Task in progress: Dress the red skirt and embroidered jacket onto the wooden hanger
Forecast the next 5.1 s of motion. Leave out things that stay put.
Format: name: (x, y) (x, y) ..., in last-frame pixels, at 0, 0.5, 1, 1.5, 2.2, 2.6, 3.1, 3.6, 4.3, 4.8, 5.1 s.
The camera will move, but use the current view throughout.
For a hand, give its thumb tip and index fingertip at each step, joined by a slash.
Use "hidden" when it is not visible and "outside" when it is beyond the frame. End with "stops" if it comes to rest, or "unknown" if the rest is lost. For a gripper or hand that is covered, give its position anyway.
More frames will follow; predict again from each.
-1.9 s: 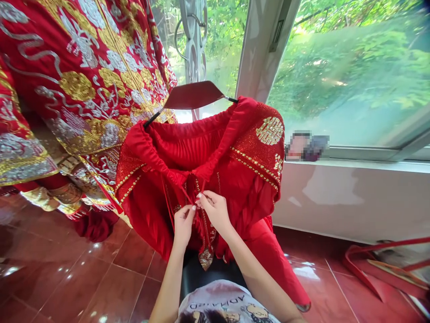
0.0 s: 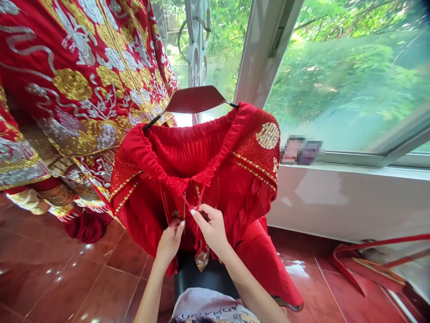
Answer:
red pleated skirt with drawstring: (195, 190) (196, 190) (201, 198) (200, 198) (206, 198) (207, 194) (207, 198) stops
right hand: (192, 210)/(195, 222) (201, 208)/(196, 209) (245, 161)/(242, 167) (216, 162)/(211, 161) (205, 152)/(208, 153) (222, 147)/(223, 147) (204, 157)/(194, 145) (194, 148)/(181, 125) (210, 153)/(202, 129) (206, 151)/(204, 129) (211, 155)/(204, 147)

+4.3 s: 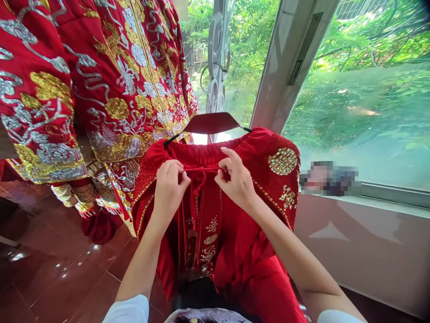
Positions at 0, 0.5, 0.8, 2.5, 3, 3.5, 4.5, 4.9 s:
red pleated skirt with drawstring: (214, 214) (211, 214) (212, 214) (212, 215) (215, 217) (208, 218) stops
red jacket with gold embroidery: (269, 292) (269, 292) (269, 292) (269, 292) (269, 292) (269, 292) (281, 291) (283, 291)
dark wooden hanger: (212, 122) (212, 122) (212, 122) (206, 123) (202, 123) stops
left hand: (184, 172)/(187, 174) (187, 166)/(180, 169) (186, 166)/(179, 172) (158, 121)/(149, 140) (170, 170)/(174, 162) (188, 173)/(189, 169) (248, 260)/(253, 254) (282, 309)/(279, 279)
right hand: (221, 170)/(215, 148) (217, 168)/(216, 148) (221, 173)/(216, 164) (262, 134)/(251, 135) unknown

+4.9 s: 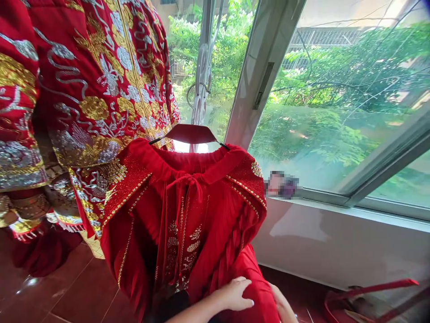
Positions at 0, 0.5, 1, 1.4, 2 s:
red jacket with gold embroidery: (255, 292) (247, 300) (229, 318) outside outside
left hand: (256, 309)/(252, 280) outside/(270, 231) unknown

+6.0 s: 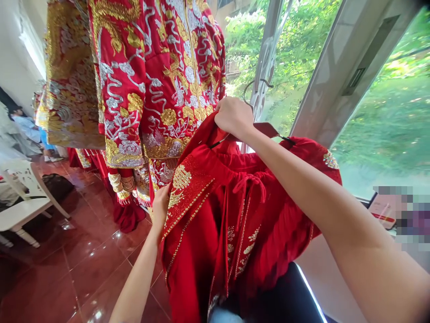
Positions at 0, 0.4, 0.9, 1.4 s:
red jacket with gold embroidery: (198, 139) (167, 159) (179, 192) (194, 191)
dark wooden hanger: (263, 130) (261, 131) (260, 130) (242, 136)
right hand: (216, 113)/(214, 112) (217, 112)/(216, 111) (214, 116)/(214, 114) (217, 124)/(216, 119)

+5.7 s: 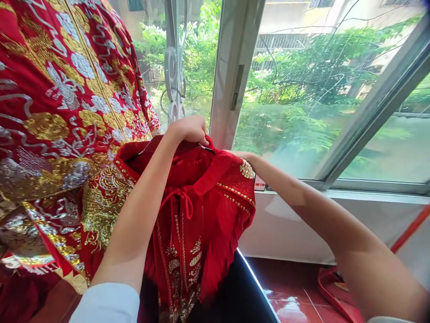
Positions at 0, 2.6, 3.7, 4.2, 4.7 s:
red jacket with gold embroidery: (114, 202) (170, 195) (183, 203) (186, 218) (189, 222)
dark wooden hanger: (158, 145) hidden hidden (180, 148) (180, 148)
right hand: (213, 161)/(207, 154) (236, 256)/(210, 236) (257, 207)/(288, 184) (248, 182)/(262, 155) (203, 140)/(206, 149)

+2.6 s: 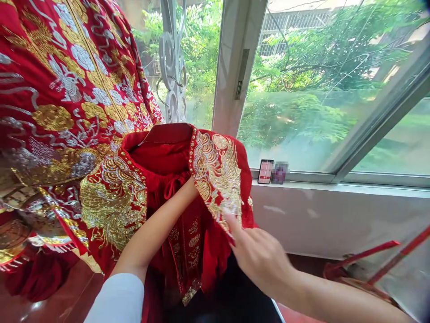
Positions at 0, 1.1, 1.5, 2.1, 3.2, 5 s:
red jacket with gold embroidery: (168, 184) (177, 190) (181, 205) (185, 209) (185, 213) (190, 204)
right hand: (229, 241)/(205, 222) (251, 195)/(279, 171) (243, 172)/(258, 144) (199, 130)/(203, 140) (199, 134)/(220, 143) (185, 222)/(192, 193)

